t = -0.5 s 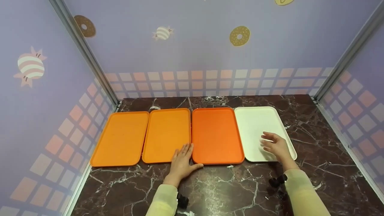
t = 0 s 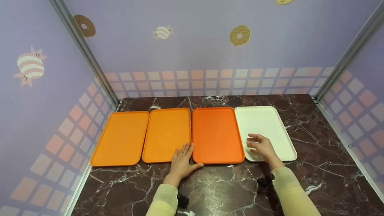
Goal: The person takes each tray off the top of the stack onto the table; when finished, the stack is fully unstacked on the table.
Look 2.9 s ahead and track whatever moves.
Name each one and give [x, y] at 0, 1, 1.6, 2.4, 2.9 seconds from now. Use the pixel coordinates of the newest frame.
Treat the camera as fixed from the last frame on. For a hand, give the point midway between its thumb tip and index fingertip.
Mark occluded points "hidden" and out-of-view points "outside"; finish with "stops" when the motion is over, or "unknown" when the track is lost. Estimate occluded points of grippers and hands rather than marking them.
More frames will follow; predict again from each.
red-orange plastic tray: [217, 135] [217, 135] [217, 133] [218, 132] [226, 131]
right hand: [245, 135] [238, 140] [237, 137] [240, 140] [251, 139]

